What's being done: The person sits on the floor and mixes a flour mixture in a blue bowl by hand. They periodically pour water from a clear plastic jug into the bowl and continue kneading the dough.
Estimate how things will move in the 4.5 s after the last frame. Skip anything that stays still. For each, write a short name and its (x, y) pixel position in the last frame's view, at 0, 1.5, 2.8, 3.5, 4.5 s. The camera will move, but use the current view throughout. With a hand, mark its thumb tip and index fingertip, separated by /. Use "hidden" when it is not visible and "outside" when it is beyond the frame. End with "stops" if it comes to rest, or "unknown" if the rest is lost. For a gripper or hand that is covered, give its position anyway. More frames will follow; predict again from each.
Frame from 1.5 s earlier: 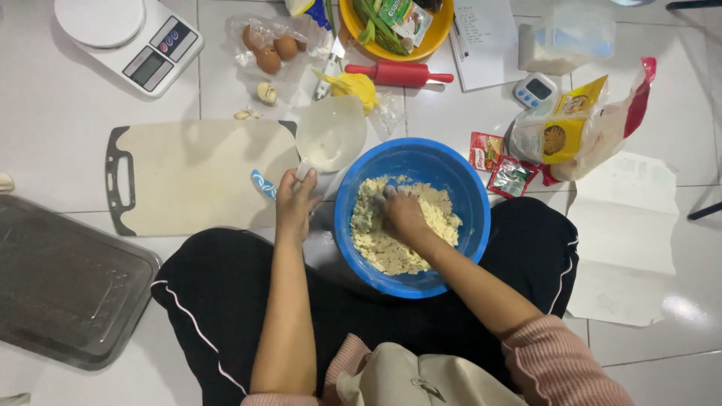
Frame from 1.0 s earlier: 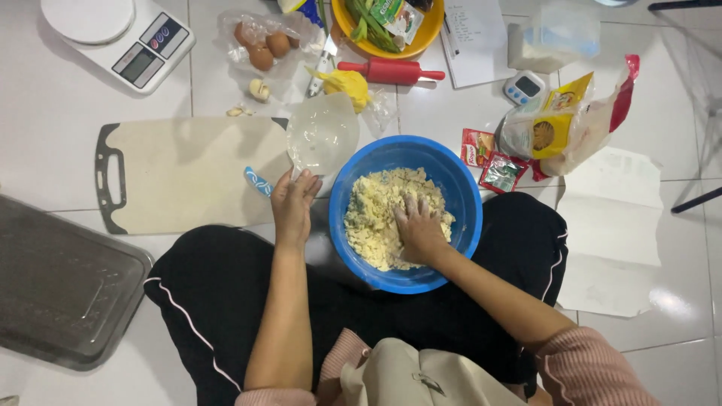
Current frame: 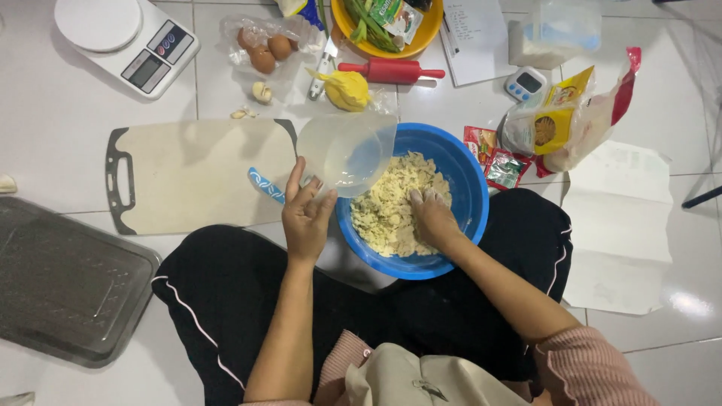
clear plastic jug: (345, 152) (323, 135) stops
left hand: (335, 192)/(332, 195) (313, 163)/(309, 168) (343, 199)/(337, 171) (343, 199)/(338, 175) (344, 201)/(340, 179)
right hand: (422, 224)/(416, 194) (414, 201)/(419, 186) (356, 198)/(356, 195) (422, 221)/(420, 185) (417, 215)/(417, 214)

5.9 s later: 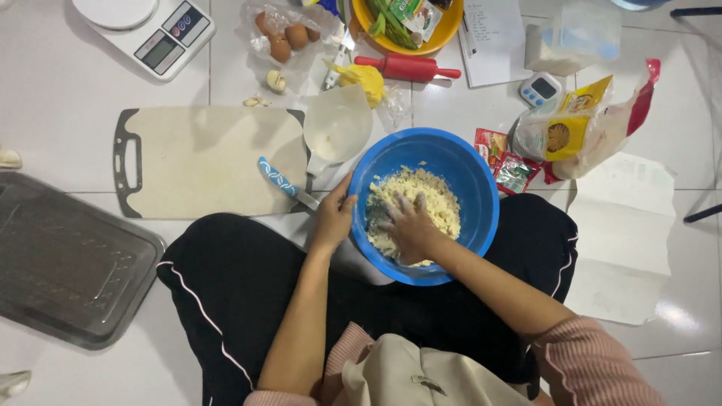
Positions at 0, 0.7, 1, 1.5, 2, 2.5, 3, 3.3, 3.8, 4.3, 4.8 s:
right hand: (398, 258)/(387, 228) (434, 232)/(431, 193) (421, 197)/(431, 161) (432, 233)/(428, 214) (401, 245)/(387, 199) (416, 218)/(418, 206) (370, 238)/(368, 219) (421, 246)/(405, 203) (430, 204)/(424, 170) (386, 257)/(382, 221) (419, 212)/(412, 188)

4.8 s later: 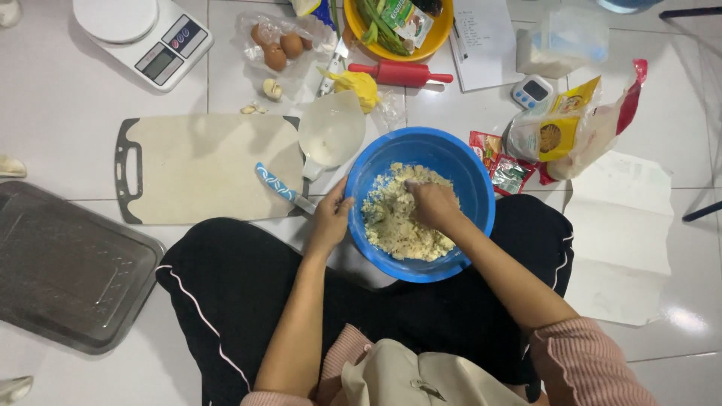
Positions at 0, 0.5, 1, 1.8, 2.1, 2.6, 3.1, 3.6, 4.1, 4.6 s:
right hand: (415, 215)/(408, 191) (380, 231)/(387, 226) (388, 195)/(383, 170) (425, 220)/(423, 208) (426, 228)/(422, 177) (401, 227)/(400, 221) (438, 225)/(435, 202) (436, 250)/(432, 197) (431, 202)/(428, 185) (418, 215)/(421, 174)

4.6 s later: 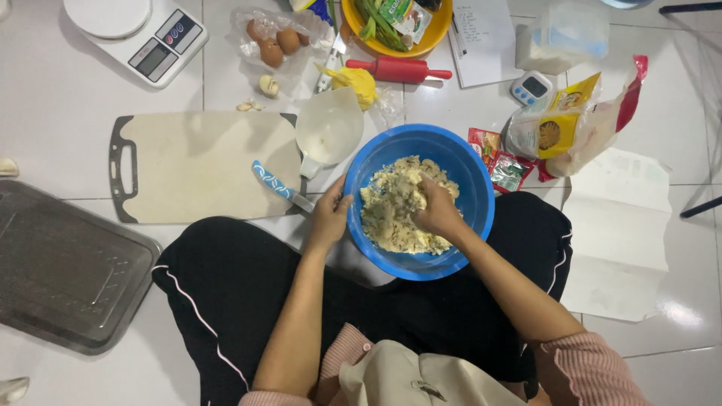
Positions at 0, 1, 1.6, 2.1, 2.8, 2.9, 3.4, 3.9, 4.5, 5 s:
crumbly flour dough: (407, 206) (412, 212) (409, 207) (400, 203) (400, 212) (399, 212) (399, 214) (398, 218) (395, 205) (395, 205)
left hand: (351, 194)/(346, 172) (352, 196)/(347, 172) (367, 228)/(341, 193) (357, 208)/(340, 185) (348, 193)/(346, 172) (348, 192)/(345, 171) (343, 193)/(339, 171) (344, 196)/(334, 174) (342, 195)/(328, 177) (341, 198)/(337, 176)
right hand: (417, 214)/(419, 172) (421, 250)/(390, 221) (419, 202)/(428, 157) (430, 195)/(434, 180) (394, 233)/(389, 216) (413, 218)/(422, 206) (370, 218)/(348, 203) (405, 212)/(394, 188) (436, 212)/(424, 189) (410, 209)/(417, 166)

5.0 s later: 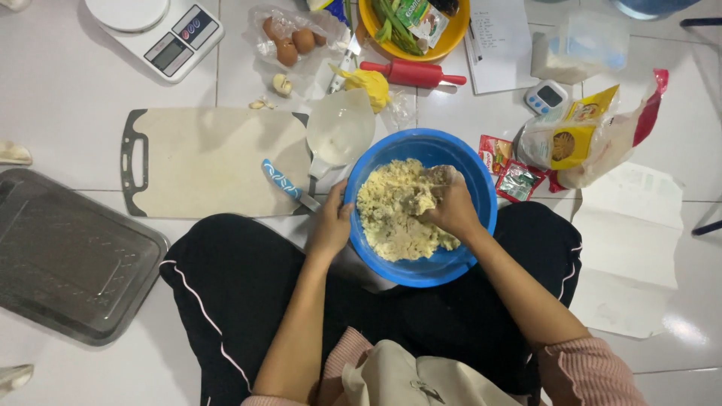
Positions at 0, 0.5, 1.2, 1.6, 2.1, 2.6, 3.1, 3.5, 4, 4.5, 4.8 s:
clear plastic jug: (341, 129) (341, 129) (341, 131) (336, 147) (339, 142) (354, 154) (363, 160) (360, 157) (366, 159) (341, 141) (342, 128)
left hand: (352, 202)/(348, 179) (352, 196)/(354, 171) (332, 175)/(317, 169) (332, 181)/(336, 195) (329, 182)/(322, 171) (344, 196)/(345, 210) (361, 203)/(359, 206) (356, 199)/(355, 204) (361, 202)/(357, 206) (330, 176)/(312, 168) (351, 185)/(320, 184)
right hand: (420, 216)/(429, 172) (382, 255)/(359, 230) (428, 251)/(416, 211) (437, 205)/(430, 185) (442, 217)/(431, 207) (442, 221)/(451, 214) (426, 221)/(441, 174) (425, 229)/(428, 179) (424, 236)/(427, 184) (428, 215)/(424, 188) (426, 211)/(447, 166)

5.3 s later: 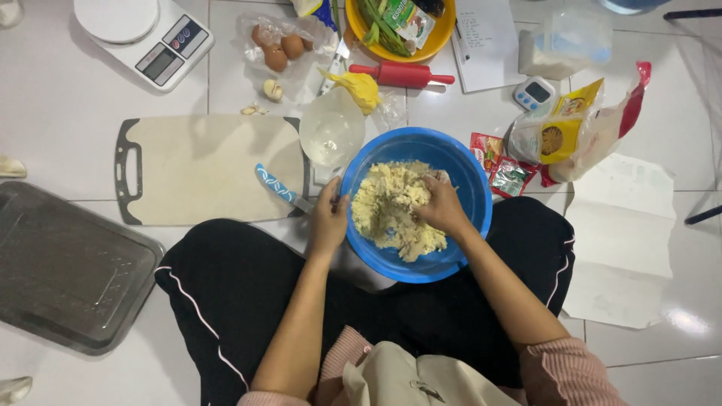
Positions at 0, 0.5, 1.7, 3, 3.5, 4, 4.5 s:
right hand: (416, 198)/(432, 169) (365, 235)/(364, 223) (428, 204)/(432, 168) (426, 229)/(428, 208) (412, 235)/(417, 207) (426, 214)/(422, 179) (418, 207)/(410, 189)

